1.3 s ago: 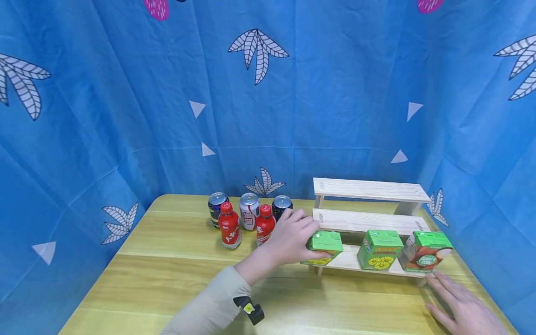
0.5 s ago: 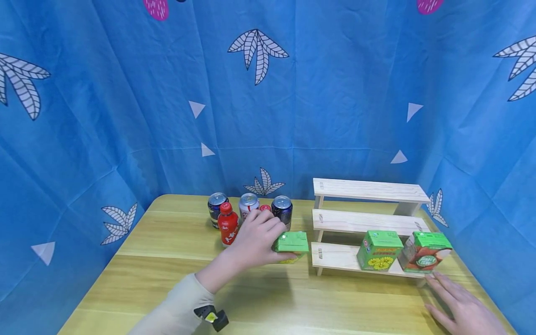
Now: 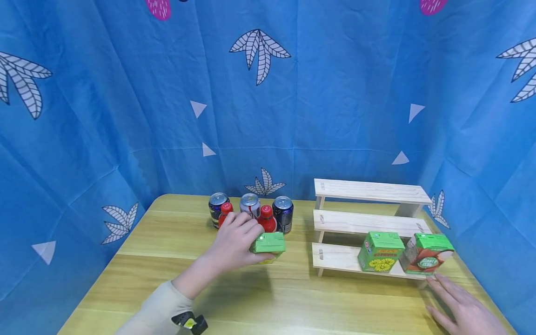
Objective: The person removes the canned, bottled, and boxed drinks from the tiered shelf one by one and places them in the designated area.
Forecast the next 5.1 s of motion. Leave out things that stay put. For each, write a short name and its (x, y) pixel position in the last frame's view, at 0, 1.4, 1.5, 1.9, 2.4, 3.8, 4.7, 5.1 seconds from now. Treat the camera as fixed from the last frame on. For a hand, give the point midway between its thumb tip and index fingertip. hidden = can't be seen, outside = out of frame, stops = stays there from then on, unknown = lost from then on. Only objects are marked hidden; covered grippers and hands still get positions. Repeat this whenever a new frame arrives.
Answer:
green carton with yellow flowers: (268, 248) (215, 251) (214, 251) (210, 253) (207, 253) stops
left hand: (270, 245) (219, 250) (217, 250) (214, 250) (212, 249) (208, 239) (234, 240) (255, 243)

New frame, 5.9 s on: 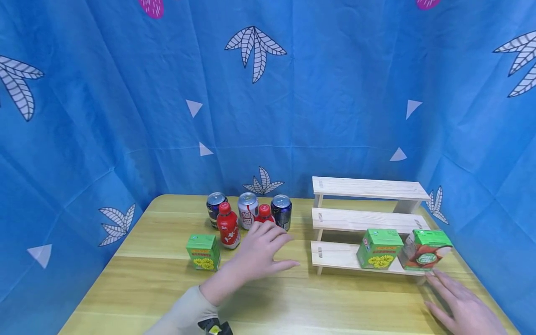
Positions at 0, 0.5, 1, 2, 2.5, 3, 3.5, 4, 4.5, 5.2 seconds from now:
green carton with yellow flowers: (379, 249) (379, 249) (379, 249) (381, 249) (383, 249) (384, 249) (383, 246) (374, 245) (356, 244) (329, 243)
left hand: (299, 250) (328, 254) (353, 251) (381, 241) (385, 242) (384, 247) (383, 244) (374, 241) (358, 240) (332, 239)

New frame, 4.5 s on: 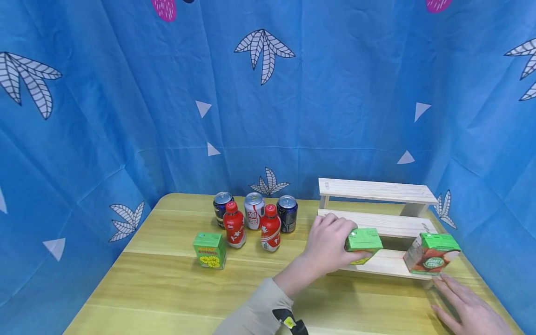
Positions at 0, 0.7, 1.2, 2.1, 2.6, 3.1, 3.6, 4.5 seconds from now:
green carton with yellow flowers: (362, 246) (334, 245) (314, 247) (289, 252) (273, 254) (263, 256) (253, 255) (249, 253)
left hand: (364, 242) (338, 240) (319, 244) (293, 250) (277, 253) (268, 252) (260, 249) (255, 245)

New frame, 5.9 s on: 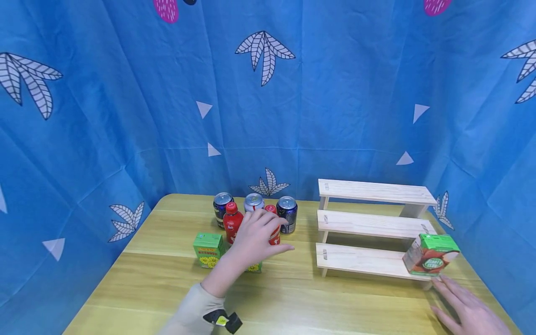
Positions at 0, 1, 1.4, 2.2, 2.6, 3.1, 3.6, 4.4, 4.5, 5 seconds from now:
green and brown drink carton: (431, 254) (431, 254) (431, 254) (431, 254) (434, 255) (434, 256) (435, 255) (423, 252) (420, 251) (401, 249)
left hand: (292, 235) (356, 237) (379, 238) (418, 240) (432, 242) (439, 249) (436, 248) (427, 244) (424, 244) (406, 243)

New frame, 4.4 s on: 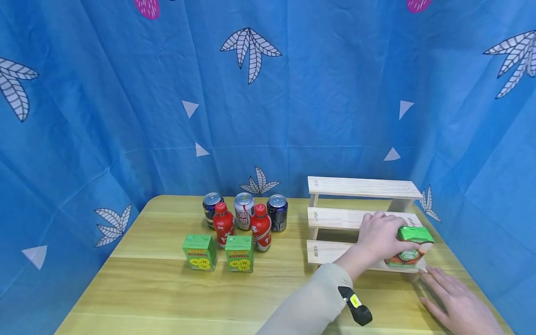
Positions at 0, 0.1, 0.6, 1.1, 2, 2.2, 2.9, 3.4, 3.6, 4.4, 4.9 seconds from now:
green and brown drink carton: (410, 246) (408, 245) (389, 243) (370, 242) (327, 244) (318, 245) (295, 247) (293, 252) (294, 255) (287, 255) (279, 255)
left hand: (414, 238) (411, 238) (393, 237) (371, 236) (329, 237) (321, 239) (298, 243) (294, 248) (295, 251) (290, 249) (283, 248)

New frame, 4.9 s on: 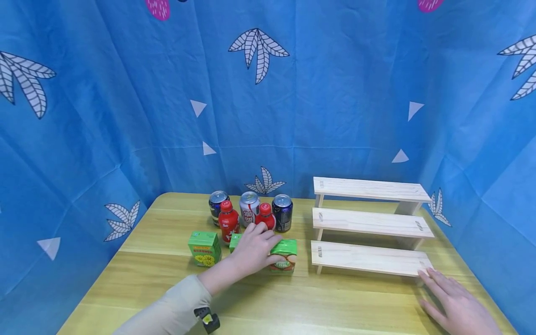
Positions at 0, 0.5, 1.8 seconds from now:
left hand: (287, 248) (287, 244) (268, 237)

